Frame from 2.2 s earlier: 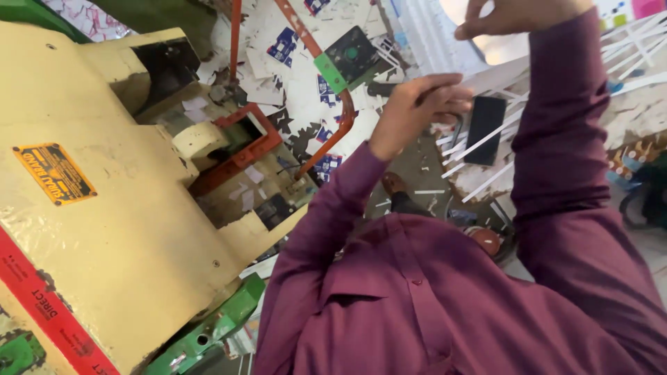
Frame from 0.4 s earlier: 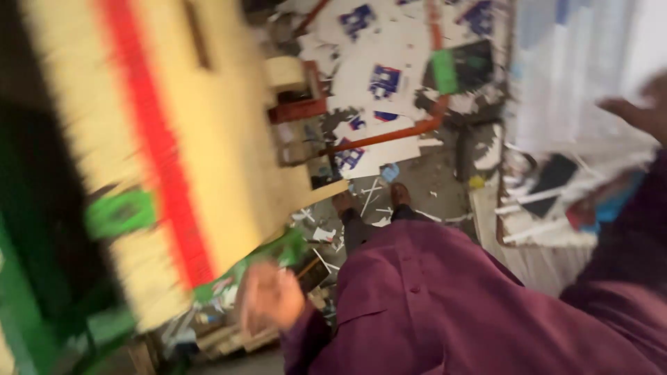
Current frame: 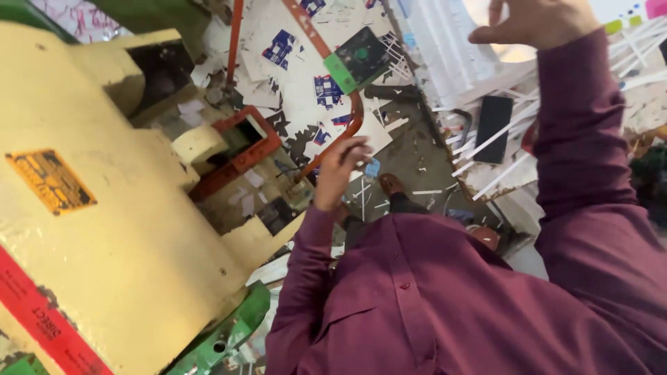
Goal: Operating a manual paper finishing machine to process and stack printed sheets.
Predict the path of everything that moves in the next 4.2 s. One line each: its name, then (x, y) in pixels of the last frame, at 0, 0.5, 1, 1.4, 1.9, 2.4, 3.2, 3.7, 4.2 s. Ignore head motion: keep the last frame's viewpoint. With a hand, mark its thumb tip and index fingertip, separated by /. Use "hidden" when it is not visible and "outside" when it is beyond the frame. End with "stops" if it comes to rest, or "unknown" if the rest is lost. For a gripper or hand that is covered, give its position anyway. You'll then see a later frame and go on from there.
white and blue printed sheet: (521, 36) (552, 15) (573, 10) outside (483, 43) (460, 29) (151, 206) (148, 189) hidden
left hand: (353, 149)/(360, 139) (456, 87)/(466, 70) (455, 81)/(466, 85) (517, 30)/(506, 18) (411, 158)/(371, 97) (356, 134)/(342, 108) (98, 293)/(79, 275) (153, 244)/(147, 239) outside
right hand: (474, 41)/(503, 28) (465, 32)/(479, 18) (468, 40)/(483, 20) outside (565, 153)/(608, 107) (554, 150)/(566, 116) (245, 196)/(203, 149) (219, 177)/(206, 163) (506, 81)/(539, 57)

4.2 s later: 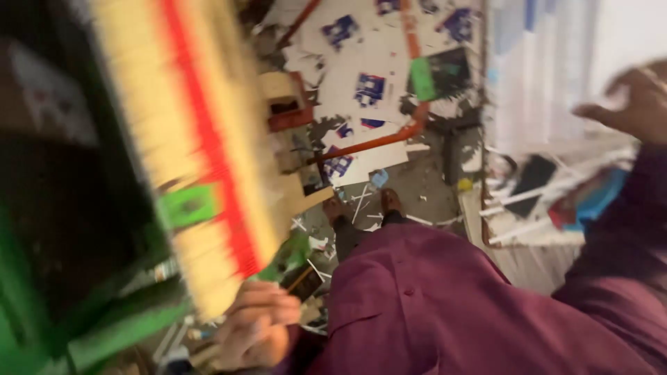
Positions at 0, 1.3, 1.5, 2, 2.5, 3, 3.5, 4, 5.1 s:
white and blue printed sheet: (631, 42) (556, 85) (465, 97) (206, 122) hidden hidden hidden (203, 120) hidden
white and blue printed sheet: hidden outside outside outside outside outside outside (530, 75) hidden
left hand: (266, 339)/(276, 313) (445, 123)/(453, 116) (349, 178)/(346, 160) (172, 190)/(165, 179) (202, 337)/(211, 319) (497, 153)/(506, 147) (558, 101)/(566, 104) (488, 131)/(479, 102) (544, 115)/(559, 114)
right hand: (584, 114)/(620, 104) (600, 193)/(658, 171) (526, 203)/(577, 169) (272, 153)/(262, 125) (563, 110)/(597, 100) (592, 100)/(610, 92) outside (553, 141)/(567, 135) (548, 102)/(561, 94)

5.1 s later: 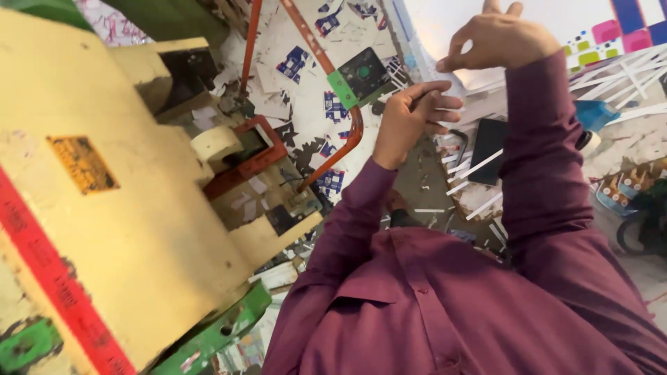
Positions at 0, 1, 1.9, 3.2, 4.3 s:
white and blue printed sheet: (532, 26) (255, 131) (91, 211) hidden hidden
white and blue printed sheet: hidden (407, 69) hidden (512, 52) (494, 63)
left hand: (429, 92)/(446, 85) (170, 182)/(150, 149) (108, 305)/(90, 296) (432, 95)/(435, 84) (430, 156)/(437, 138)
right hand: (441, 74)/(456, 61) (366, 144)/(371, 90) (358, 121)/(364, 82) (566, 76)/(571, 57) (550, 48)/(611, 18)

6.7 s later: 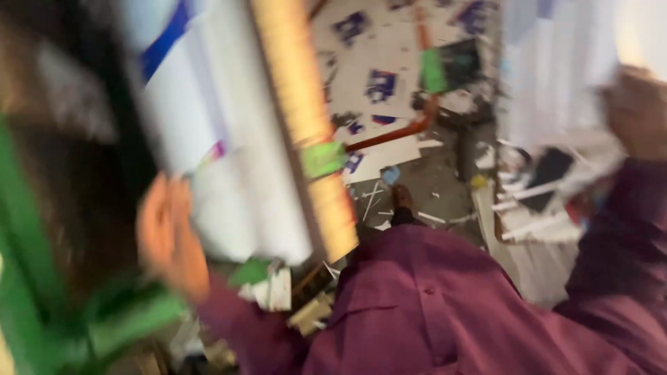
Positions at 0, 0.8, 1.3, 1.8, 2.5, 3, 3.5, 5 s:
white and blue printed sheet: hidden outside (460, 85) (244, 105) (129, 158) hidden hidden hidden
white and blue printed sheet: hidden hidden (629, 26) hidden hidden (654, 87) outside hidden
left hand: (181, 198)/(171, 185) (580, 87)/(577, 105) (347, 157)/(344, 131) (180, 163)/(171, 148) (116, 276)/(98, 263) (376, 170)/(379, 161) (649, 104)/(663, 103) (268, 299)/(264, 282)

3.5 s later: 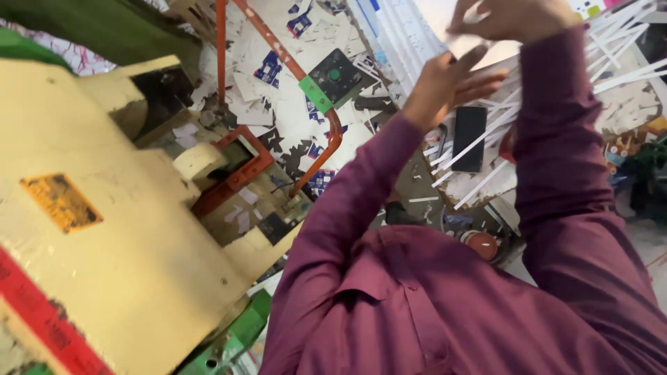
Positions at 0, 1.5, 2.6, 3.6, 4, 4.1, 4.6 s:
white and blue printed sheet: hidden hidden (458, 37) (154, 214) hidden hidden hidden
white and blue printed sheet: hidden hidden hidden hidden (447, 35) (478, 44) (578, 56)
left hand: (464, 60)/(479, 54) (185, 353)/(178, 338) (394, 112)/(408, 109) (154, 291)/(151, 288) (253, 353)/(244, 338) (254, 278)/(249, 266) (490, 112)/(499, 99)

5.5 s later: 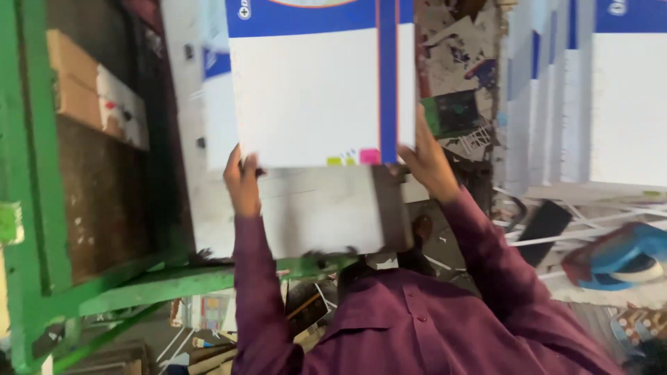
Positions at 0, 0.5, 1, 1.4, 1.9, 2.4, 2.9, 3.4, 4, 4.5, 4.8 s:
white and blue printed sheet: (318, 78) (213, 113) hidden hidden hidden (178, 150) hidden hidden hidden hidden hidden
white and blue printed sheet: (631, 94) (631, 94) (631, 94) (655, 98) (564, 110) (308, 107) (216, 121) hidden hidden (181, 130) (181, 130)
white and blue printed sheet: hidden hidden hidden hidden outside outside outside outside outside (432, 133) (289, 119)
left hand: (253, 154)/(248, 142) (183, 187)/(183, 181) (281, 193)/(290, 182) (476, 169)/(488, 165) (434, 146)/(443, 134) (222, 173)/(213, 157) (173, 187)/(174, 183) (260, 206)/(268, 191) (597, 159)/(599, 166) (312, 199)/(313, 171) (230, 183)/(223, 166)
right hand: (396, 145)/(415, 99) (282, 144)/(268, 115) (583, 174)/(611, 178) (579, 157)/(596, 150) (620, 230)/(664, 218) (368, 163)/(371, 126) (255, 162)/(245, 140) (575, 184)/(610, 179) outside (499, 239)/(524, 208) (367, 171)/(371, 134)

